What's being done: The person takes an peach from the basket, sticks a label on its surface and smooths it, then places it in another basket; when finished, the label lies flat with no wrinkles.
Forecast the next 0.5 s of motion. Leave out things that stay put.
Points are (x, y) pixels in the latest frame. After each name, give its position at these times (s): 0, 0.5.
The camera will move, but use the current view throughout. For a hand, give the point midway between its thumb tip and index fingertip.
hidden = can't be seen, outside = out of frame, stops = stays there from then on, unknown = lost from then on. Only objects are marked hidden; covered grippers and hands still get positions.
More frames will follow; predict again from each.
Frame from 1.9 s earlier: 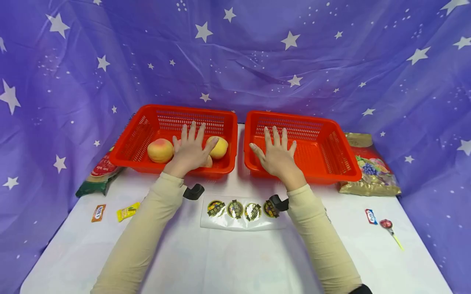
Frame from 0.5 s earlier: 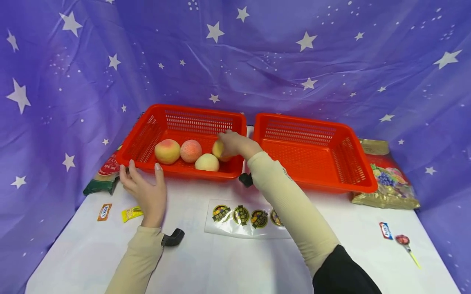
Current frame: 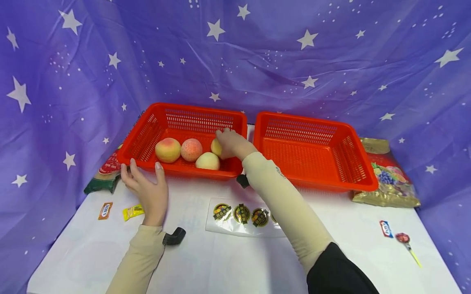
yellow peach with red blush: (220, 147) (225, 138)
right hand: (219, 145) (226, 138)

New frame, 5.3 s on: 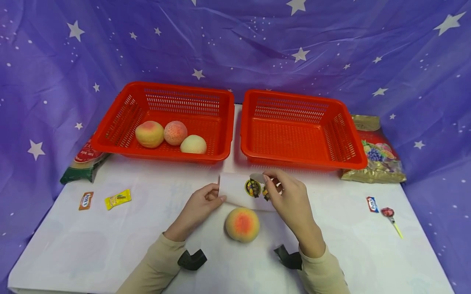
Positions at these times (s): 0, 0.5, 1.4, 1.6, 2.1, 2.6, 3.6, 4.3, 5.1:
yellow peach with red blush: (242, 225) (243, 225) (241, 213) (241, 210) (240, 208) (238, 205) (239, 208) (237, 203) (234, 183)
round black and gold label: (258, 178) (263, 191) (261, 192) (258, 191) (249, 193) (245, 191) hidden (245, 189) (245, 177)
left hand: (226, 197) (244, 224) (242, 213) (240, 209) (240, 206) (237, 203) (239, 207) (233, 201) (234, 182)
right hand: (266, 180) (272, 192) (270, 195) (265, 197) (257, 202) (249, 207) (241, 209) (255, 203) (357, 151)

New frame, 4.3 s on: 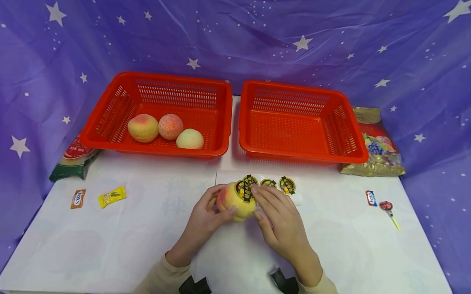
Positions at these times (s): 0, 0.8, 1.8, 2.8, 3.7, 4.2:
yellow peach with red blush: (236, 202) (233, 183) (272, 114) (268, 120) (263, 121) (263, 121)
round black and gold label: (245, 190) (246, 179) hidden hidden hidden hidden
left hand: (232, 200) (234, 181) (277, 110) (275, 116) (202, 173) (166, 166)
right hand: (256, 204) (359, 147) (354, 149) (354, 149) (356, 151) (358, 149)

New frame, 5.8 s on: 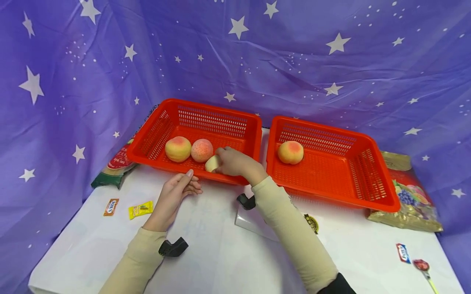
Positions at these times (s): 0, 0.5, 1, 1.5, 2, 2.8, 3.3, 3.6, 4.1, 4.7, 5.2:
cream and speckled pink peach: (216, 165) (217, 165) (224, 153) (271, 179) (278, 248) (270, 254) (265, 255) stops
white glossy sticker sheet: (271, 219) (271, 219) (271, 219) (271, 219) (271, 219) (271, 219) (271, 219) (271, 219) (280, 219) (280, 215) (281, 214)
round black and gold label: (272, 216) (272, 216) (272, 216) (272, 216) (272, 216) (272, 216) (272, 216) (272, 216) (278, 214) (275, 209) (276, 207)
left hand: (193, 178) (192, 179) (190, 180) (191, 179) (190, 179) (191, 179) (212, 192) (234, 202) (253, 206) (256, 195) (261, 217)
right hand: (216, 166) (214, 166) (223, 153) (272, 183) (278, 249) (264, 254) (263, 257) (263, 257) (278, 226) (277, 219) (277, 216)

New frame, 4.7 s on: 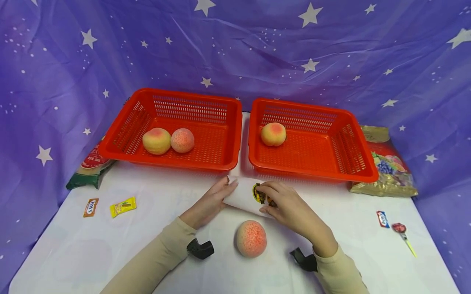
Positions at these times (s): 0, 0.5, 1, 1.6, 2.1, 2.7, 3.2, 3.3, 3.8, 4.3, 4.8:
cream and speckled pink peach: (251, 238) (251, 238) (251, 238) (251, 238) (251, 238) (254, 238) (247, 218) (245, 216) stops
round black and gold label: (260, 194) (260, 192) (258, 188) (261, 188) (269, 187) (269, 191) (268, 191) (267, 192) (259, 200) (254, 205) (252, 205)
left hand: (239, 182) (245, 203) (243, 203) (239, 209) (241, 229) (264, 242) (247, 217) (244, 216) stops
right hand: (260, 203) (261, 200) (265, 199) (271, 191) (279, 189) (282, 194) (282, 195) (281, 195) (274, 208) (266, 221) (261, 224)

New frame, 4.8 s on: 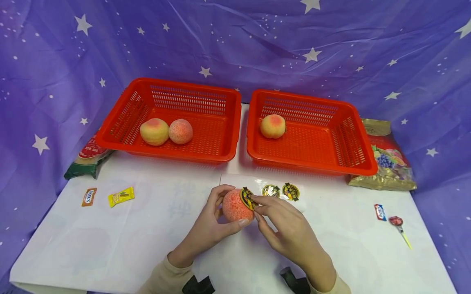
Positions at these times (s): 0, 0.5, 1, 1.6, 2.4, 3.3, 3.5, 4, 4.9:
cream and speckled pink peach: (238, 207) (237, 207) (240, 211) (240, 208) (239, 206) (237, 207) (234, 207) (239, 180) (282, 144)
round black and gold label: (248, 198) (245, 199) (250, 198) (246, 199) (244, 197) (243, 198) (242, 200) (252, 177) hidden
left hand: (240, 206) (237, 206) (243, 210) (237, 206) (236, 204) (235, 205) (233, 205) (246, 181) (290, 144)
right hand: (257, 217) (247, 213) (248, 212) (253, 208) (251, 213) (262, 210) (310, 178) (372, 158) (369, 158)

